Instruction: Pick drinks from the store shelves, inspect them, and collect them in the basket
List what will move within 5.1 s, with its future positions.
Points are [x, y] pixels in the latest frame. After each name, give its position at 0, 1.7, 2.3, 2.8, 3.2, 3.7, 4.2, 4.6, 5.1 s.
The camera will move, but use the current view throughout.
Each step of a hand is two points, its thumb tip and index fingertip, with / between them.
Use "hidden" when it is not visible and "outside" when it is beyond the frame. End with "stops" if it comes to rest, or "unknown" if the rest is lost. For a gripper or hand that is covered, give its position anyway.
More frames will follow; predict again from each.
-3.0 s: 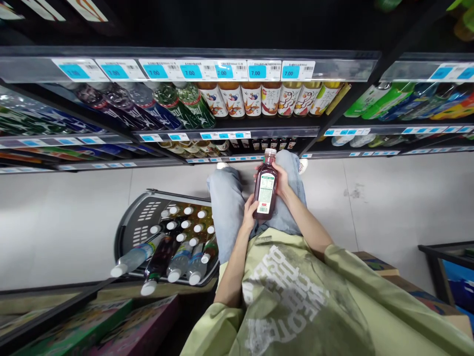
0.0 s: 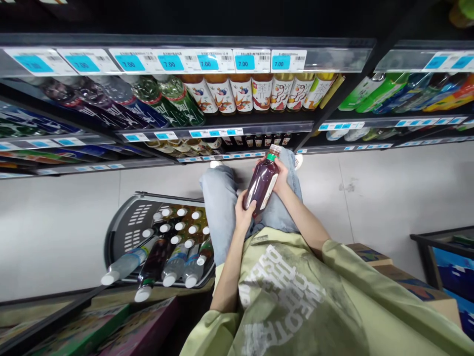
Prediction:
dark red tea bottle with white label: [263, 182] [261, 185] [262, 186] [254, 206] [251, 225] [240, 232] [122, 309] [128, 271] [163, 283]
left hand: [255, 200]/[249, 192] [253, 201]/[258, 195] [257, 202]/[253, 190] [259, 164]/[249, 152] [257, 188]/[256, 184] [240, 224]/[232, 223] [168, 261]/[141, 249] [155, 253]/[137, 251] [179, 263]/[169, 268]
right hand: [274, 154]/[264, 160] [265, 159]/[258, 161] [265, 156]/[260, 163] [253, 171]/[249, 176] [244, 201]/[244, 203] [243, 203]/[242, 198] [248, 205]/[248, 202] stops

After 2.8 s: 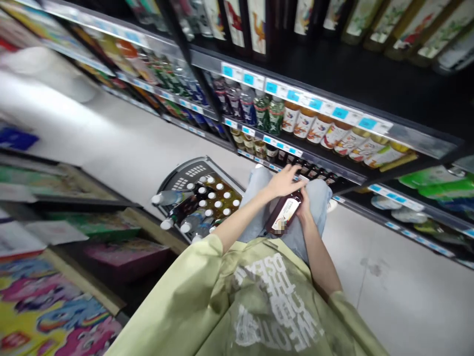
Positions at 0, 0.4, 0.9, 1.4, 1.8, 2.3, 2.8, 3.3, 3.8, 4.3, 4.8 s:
dark red tea bottle with white label: [285, 211] [275, 223] [268, 221] [217, 203] [196, 195] [194, 222] [195, 219] [198, 220] [203, 213] stops
left hand: [307, 182]/[303, 170] [294, 200]/[293, 196] [270, 216]/[264, 212] [228, 202]/[218, 186] [201, 199]/[195, 190] [202, 219]/[195, 218] [200, 214]/[191, 217] [198, 224]/[193, 225] [200, 227]/[195, 220] [261, 185]/[254, 173] [277, 174]/[273, 168]
right hand: [298, 185]/[291, 188] [278, 203]/[275, 205] [276, 204]/[275, 201] [274, 210]/[275, 208] [275, 210]/[276, 208] [276, 210]/[276, 209] [276, 210]/[276, 208] [276, 209]/[276, 208] [275, 208]/[274, 207] [271, 205]/[271, 202] [273, 200]/[272, 199]

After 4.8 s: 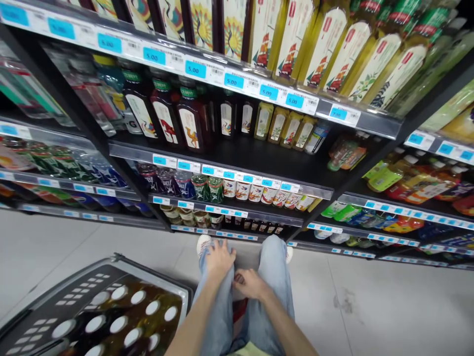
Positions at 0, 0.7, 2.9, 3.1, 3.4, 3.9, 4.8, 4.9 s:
dark red tea bottle with white label: hidden hidden [259, 227] [259, 249] [261, 260] [248, 253] [248, 258] [247, 260]
left hand: [232, 248]/[226, 241] [205, 246]/[202, 246] [192, 248]/[193, 249] [192, 248]/[192, 251] [195, 247]/[193, 250] [233, 272]/[229, 258] [243, 276]/[241, 270] [242, 274]/[241, 270]
right hand: [233, 285]/[231, 284] [241, 177]/[240, 169] [271, 207]/[259, 210] [269, 231]/[256, 227] [267, 238]/[257, 244] [258, 230]/[249, 242] [255, 232]/[244, 240] [255, 233]/[244, 240]

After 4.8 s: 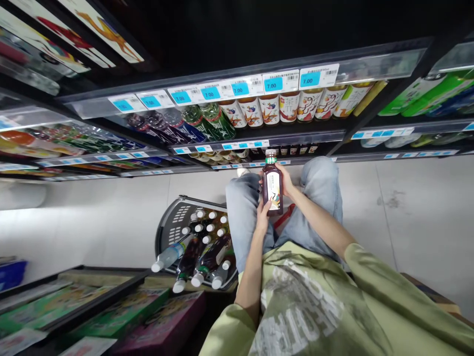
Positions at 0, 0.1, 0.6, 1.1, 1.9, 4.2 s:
left hand: [271, 201]/[270, 194] [270, 200]/[270, 194] [270, 199]/[273, 197] [271, 199]/[272, 197] [281, 207]/[261, 193] unknown
right hand: [274, 161]/[264, 170] [274, 161]/[264, 170] [273, 161]/[263, 172] [273, 160]/[263, 172] [280, 157]/[267, 167] [276, 160]/[277, 162]

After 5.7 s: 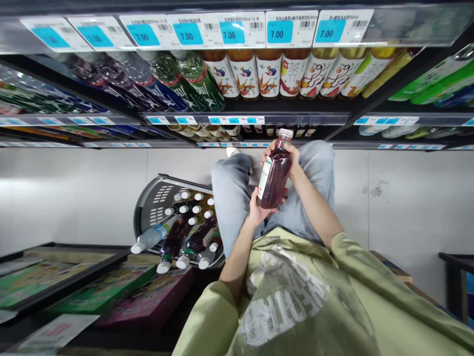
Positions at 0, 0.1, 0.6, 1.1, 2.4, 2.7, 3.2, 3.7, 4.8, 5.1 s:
dark red tea bottle with white label: [274, 173] [272, 173] [262, 174] [265, 170] [264, 170] [266, 169] [267, 168] [267, 169] [271, 173] [270, 176]
left hand: [257, 185]/[277, 190] [254, 184]/[270, 183] [249, 185]/[259, 183] [253, 182]/[273, 188] [251, 184]/[267, 186] [273, 190]/[255, 184] [274, 191]/[253, 183] [270, 189]/[256, 182] [272, 200]/[264, 195] [277, 206]/[275, 207]
right hand: [282, 140]/[277, 148] [280, 139]/[276, 148] [261, 149]/[261, 152] [261, 143]/[260, 150] [258, 146]/[260, 148] [262, 143]/[264, 146] [266, 139]/[267, 142] [264, 141]/[266, 142] [272, 136]/[267, 145] [265, 142]/[262, 151]

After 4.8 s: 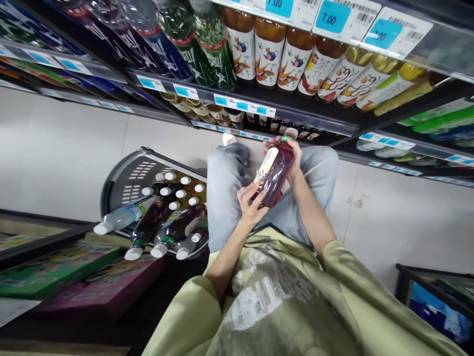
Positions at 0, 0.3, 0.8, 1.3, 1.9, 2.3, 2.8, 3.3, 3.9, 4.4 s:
dark red tea bottle with white label: [275, 171] [273, 173] [273, 172] [263, 222] [245, 207] [145, 195] [142, 216] [144, 230] stops
left hand: [269, 198]/[261, 192] [273, 206]/[270, 206] [271, 211]/[273, 202] [271, 181]/[264, 176] [237, 204]/[234, 205] [136, 184]/[127, 189] [138, 201]/[123, 202] [142, 219]/[132, 224] [149, 234]/[136, 237] [146, 232]/[140, 228]
right hand: [285, 133]/[277, 140] [277, 137]/[269, 146] [283, 141]/[278, 146] unknown

